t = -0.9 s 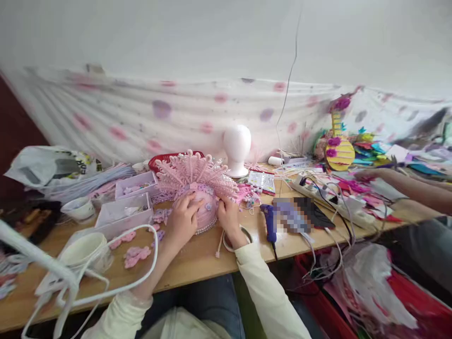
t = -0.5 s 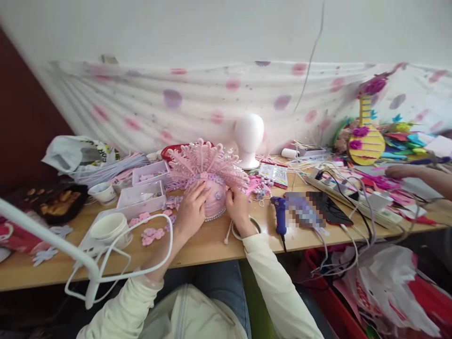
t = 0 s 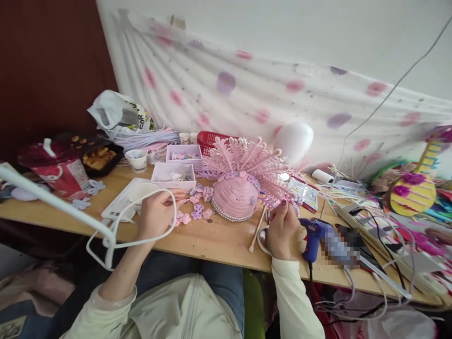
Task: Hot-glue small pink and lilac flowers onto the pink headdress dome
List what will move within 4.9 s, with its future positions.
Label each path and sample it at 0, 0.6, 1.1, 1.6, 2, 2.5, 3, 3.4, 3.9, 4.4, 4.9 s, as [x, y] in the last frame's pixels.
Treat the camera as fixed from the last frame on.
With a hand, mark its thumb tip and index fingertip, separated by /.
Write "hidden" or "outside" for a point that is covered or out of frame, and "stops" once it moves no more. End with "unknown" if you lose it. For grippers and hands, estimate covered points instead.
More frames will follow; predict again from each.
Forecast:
blue hot glue gun: [313, 234] [313, 234] [313, 234] [313, 234] [313, 234] [313, 234] [313, 234] [313, 234] [313, 234] [318, 236] [343, 251]
small pink flower: [186, 218] [186, 218] [186, 218] [186, 218] [207, 212] [226, 220] [245, 225] [250, 240] [231, 232] [233, 234] [241, 230]
left hand: [184, 197]/[183, 197] [171, 199]/[172, 200] [175, 216]/[174, 216] [171, 204]/[180, 207] [195, 216]/[205, 209] [222, 218]/[225, 221] [234, 225]/[239, 229] [248, 234]/[250, 235] [236, 229]/[230, 228] [234, 232]/[227, 231] [232, 230]/[240, 235]
right hand: [284, 204]/[274, 217] [218, 213]/[213, 222] [212, 217]/[209, 218] [203, 217]/[210, 240] [205, 216]/[204, 211] [252, 223]/[236, 226] [250, 224]/[246, 231] [253, 240]/[251, 249] [267, 249]/[264, 233] [316, 236]/[318, 243] [332, 243]/[317, 250]

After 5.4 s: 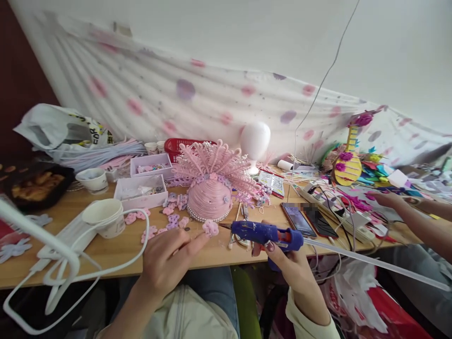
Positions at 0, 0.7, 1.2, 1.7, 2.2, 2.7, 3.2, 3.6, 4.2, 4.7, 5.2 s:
blue hot glue gun: [267, 234] [263, 238] [261, 233] [306, 217] [291, 212] [291, 219] stops
small pink flower: [210, 228] [211, 228] [211, 228] [215, 234] [223, 235] [223, 228] [221, 219] [228, 224] [238, 216] [241, 198] [241, 203]
left hand: [202, 235]/[201, 249] [203, 235]/[207, 248] [197, 238]/[213, 239] [199, 239]/[212, 241] [214, 239]/[220, 243] [217, 229]/[215, 231] [222, 221]/[207, 228] [231, 225]/[219, 228] [243, 217]/[229, 218] [244, 199]/[232, 199] [239, 202]/[232, 208]
right hand: [264, 239]/[257, 253] [258, 244]/[252, 241] [257, 237]/[250, 254] [296, 210]/[291, 223] [281, 214]/[283, 221] [251, 237]/[247, 239] [240, 228]/[239, 229] [239, 228]/[236, 227] [253, 222]/[249, 222] [248, 206]/[245, 204] [248, 210]/[242, 209]

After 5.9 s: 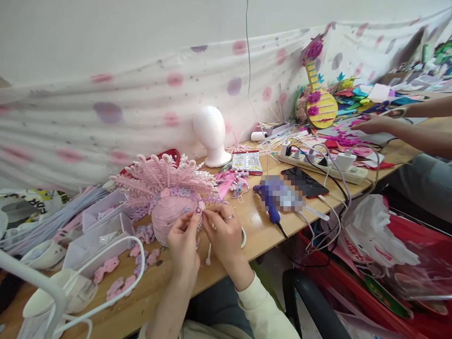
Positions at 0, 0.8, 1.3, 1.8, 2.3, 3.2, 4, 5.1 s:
small pink flower: [201, 205] [201, 202] [198, 198] [198, 196] [201, 202] [198, 204] stops
left hand: [197, 211]/[192, 216] [185, 211]/[186, 201] stops
right hand: [206, 213]/[202, 211] [201, 205]/[198, 204] [199, 206]/[197, 207] [197, 203]/[197, 205] [200, 206]/[197, 206] [197, 219]/[192, 204] [189, 221]/[192, 203] [190, 220]/[196, 202]

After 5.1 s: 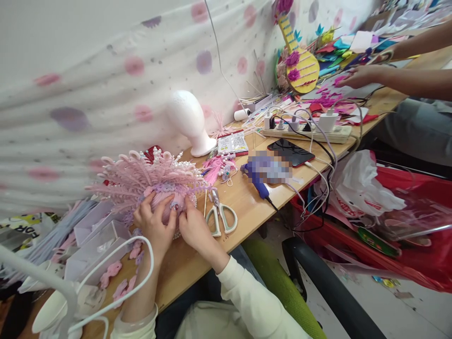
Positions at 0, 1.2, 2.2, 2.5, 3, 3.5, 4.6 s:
small pink flower: [189, 198] [189, 194] [183, 195] [184, 195] [180, 195] [180, 196] [183, 192]
left hand: [173, 206]/[172, 197] [168, 206]/[169, 196] [167, 207]/[171, 196] [168, 207]/[170, 196] [167, 208]/[169, 197] [168, 209]/[167, 197] [158, 247]/[162, 244]
right hand: [180, 213]/[185, 194] [189, 197]/[187, 198] [182, 200]/[181, 203] [184, 206]/[179, 199] [182, 212]/[176, 195] [183, 214]/[175, 198] [178, 214]/[191, 229]

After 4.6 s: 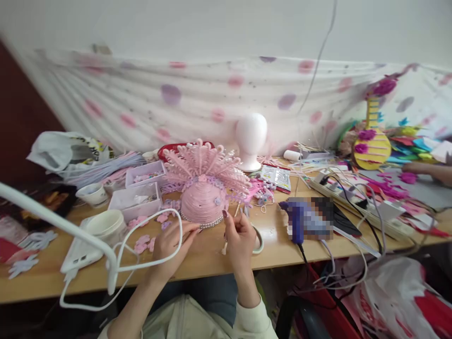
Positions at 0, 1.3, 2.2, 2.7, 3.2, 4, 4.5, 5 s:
small pale pink flower: [143, 241] [143, 241] [141, 224] [167, 224] [167, 227] [181, 233] [196, 219] [193, 224]
left hand: [195, 228]/[198, 227] [124, 236]/[128, 231] [135, 225]/[140, 228] [150, 251]/[150, 257] [156, 228]/[165, 229] [171, 229]/[175, 236] [185, 221]/[190, 221] [187, 225]/[191, 226]
right hand: [227, 212]/[227, 230] [218, 238]/[219, 221] [178, 225]/[176, 226] [169, 220]/[172, 238] [170, 222]/[173, 237] [187, 230]/[186, 239] [269, 229]/[277, 249] [289, 220]/[310, 226]

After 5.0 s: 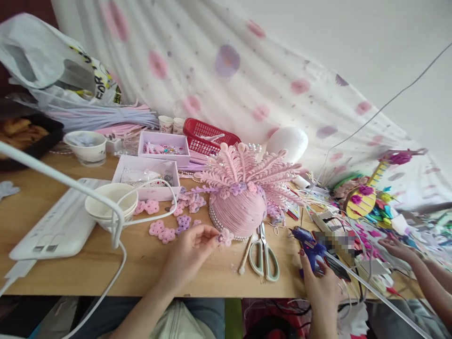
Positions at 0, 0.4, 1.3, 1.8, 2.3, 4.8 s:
blue hot glue gun: [311, 249] [315, 247] [285, 282] [281, 279] [282, 280] [297, 248]
small pale pink flower: [225, 237] [223, 242] [223, 243] [222, 245] [225, 246] [214, 205]
left hand: [220, 237]/[221, 237] [211, 243]/[211, 243] [206, 249]/[202, 268] [206, 250]/[199, 273] [210, 253]/[208, 271] [215, 212]/[208, 216]
right hand: [300, 252]/[312, 261] [304, 241]/[304, 249] [278, 294]/[269, 274] [273, 288]/[270, 261] [275, 292]/[265, 276] [288, 246]/[288, 248]

